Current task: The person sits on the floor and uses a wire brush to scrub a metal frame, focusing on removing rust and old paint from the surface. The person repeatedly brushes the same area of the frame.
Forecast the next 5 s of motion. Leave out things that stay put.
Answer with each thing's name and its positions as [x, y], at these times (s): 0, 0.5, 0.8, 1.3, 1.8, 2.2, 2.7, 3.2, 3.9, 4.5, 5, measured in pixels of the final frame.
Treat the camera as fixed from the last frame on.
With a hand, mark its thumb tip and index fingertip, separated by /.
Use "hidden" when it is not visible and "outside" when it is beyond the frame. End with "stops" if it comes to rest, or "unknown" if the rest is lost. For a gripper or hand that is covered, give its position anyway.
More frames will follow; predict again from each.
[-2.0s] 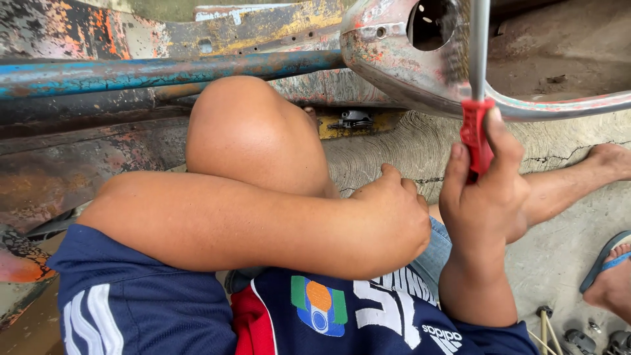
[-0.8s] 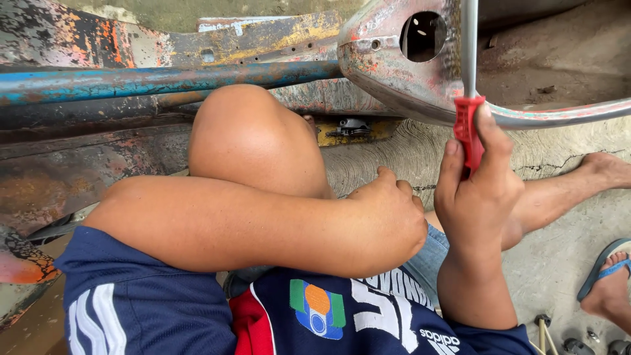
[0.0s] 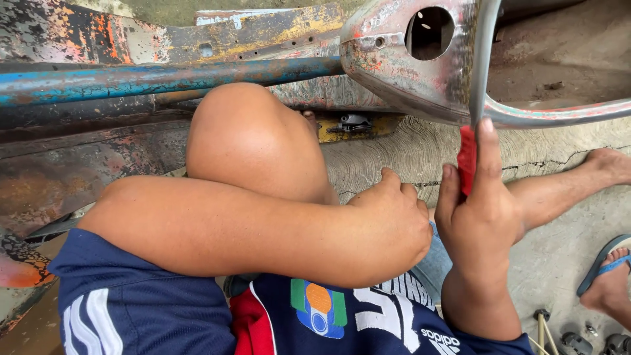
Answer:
wire brush with red handle: [476, 110] [485, 83] [476, 133] [479, 129] [475, 112] [482, 97] [478, 96] [472, 115] [472, 116] [473, 121] [484, 114]
right hand: [453, 160]/[493, 118] [452, 143]/[503, 92] [456, 190]/[491, 147] [468, 190]/[495, 141] [459, 180]/[492, 125] [465, 147]/[507, 107] [468, 146]/[502, 103] [459, 161]/[478, 146] [464, 160]/[514, 157] [461, 169]/[480, 161] [475, 156]/[500, 129]

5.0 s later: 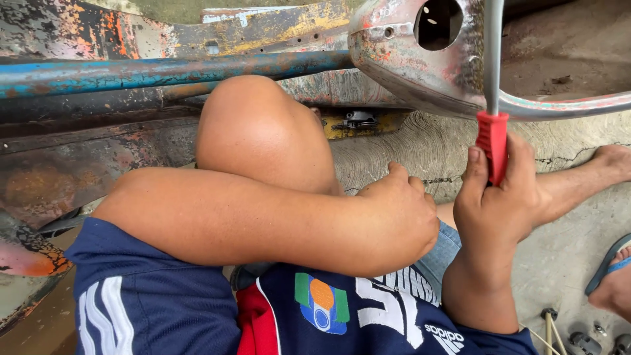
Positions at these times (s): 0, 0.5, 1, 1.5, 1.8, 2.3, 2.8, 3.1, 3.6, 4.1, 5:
wire brush with red handle: [492, 103] [486, 78] [479, 84] [485, 129] [482, 94] [473, 91] [479, 85] [488, 107] [493, 87] [491, 70] [496, 57]
left hand: [410, 241]/[418, 226] [424, 229]/[417, 221] [420, 234]/[416, 224] [412, 242]/[418, 226] [422, 224]/[420, 215] [420, 229]/[420, 218] [422, 235]/[419, 225] [415, 242]/[422, 222] [421, 231]/[422, 218] [422, 232]/[424, 218] [430, 226]/[421, 218]
right hand: [483, 145]/[508, 118] [473, 130]/[491, 111] [463, 127]/[485, 106] [468, 166]/[488, 145] [466, 139]/[490, 122] [458, 139]/[480, 118] [467, 131]/[484, 116] [477, 145]/[495, 120] [478, 130]/[493, 111] [476, 117]/[486, 108] [481, 106]/[495, 95]

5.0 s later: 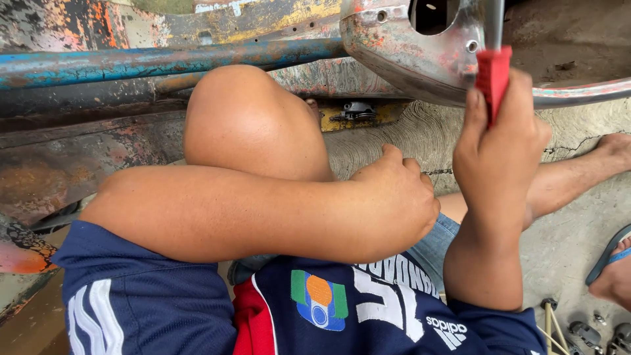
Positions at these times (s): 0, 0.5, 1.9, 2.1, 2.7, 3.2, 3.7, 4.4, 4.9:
wire brush with red handle: [494, 41] [496, 88] [501, 98] [500, 106] [512, 87] [506, 76] [504, 84] [494, 65] [493, 77]
left hand: [426, 219]/[418, 210] [418, 222]/[416, 212] [425, 218]/[413, 212] [421, 231]/[412, 225] [419, 298]/[381, 293] [589, 308]/[440, 295] [399, 224]/[392, 219] [396, 234]/[402, 199] [401, 228]/[404, 199]
right hand: [478, 93]/[492, 82] [489, 132]/[503, 116] [490, 142]/[506, 118] [487, 146]/[504, 130] [496, 135]/[510, 129] [491, 129]/[511, 119] [491, 132]/[506, 116] [478, 118]/[496, 104] [479, 126]/[497, 111]

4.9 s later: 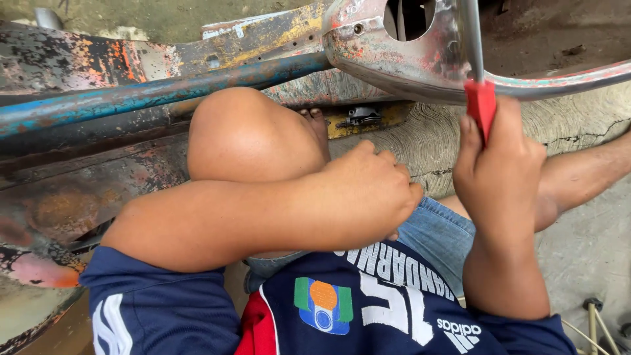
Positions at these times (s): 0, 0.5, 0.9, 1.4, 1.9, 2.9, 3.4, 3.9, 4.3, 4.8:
wire brush with red handle: [477, 71] [489, 152] [482, 48] [484, 67] [499, 135] [473, 26] [479, 88] [482, 60] [486, 83] [492, 125]
left hand: [399, 229]/[400, 199] [400, 201]/[395, 199] [396, 228]/[399, 185] [396, 233]/[399, 187] [399, 222]/[395, 189] [398, 224]/[397, 177] [396, 234]/[397, 189] [395, 226]/[396, 178] stops
right hand: [468, 121]/[486, 104] [484, 190]/[498, 174] [477, 102]/[490, 91] [480, 120]/[498, 110] [490, 173]/[507, 167] [468, 79]/[485, 75] [472, 131]/[493, 123] [474, 109]/[489, 106] [478, 133]/[496, 121] [485, 167]/[495, 148]

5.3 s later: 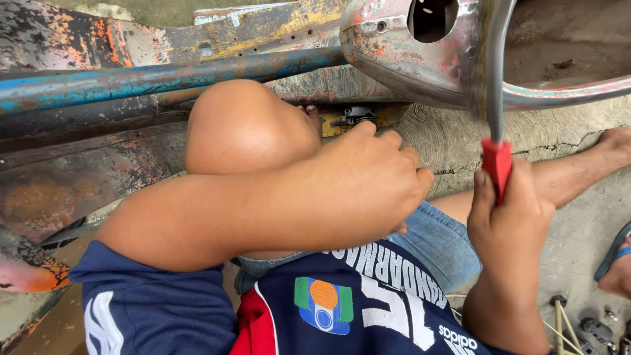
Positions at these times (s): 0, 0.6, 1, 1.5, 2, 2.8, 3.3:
wire brush with red handle: [496, 129] [497, 143] [503, 111] [499, 113] [498, 136] [507, 78] [503, 100]
left hand: [404, 231]/[406, 186] [406, 226]/[404, 196] [403, 232]/[407, 183] [400, 232]/[402, 189] [400, 236]/[403, 194] [402, 221]/[406, 172] [401, 227]/[402, 182]
right hand: [488, 171]/[502, 156] [492, 189]/[528, 165] [498, 160]/[530, 138] [485, 163]/[525, 135] [486, 183]/[524, 167] [502, 137]/[528, 106] [497, 151]/[524, 120]

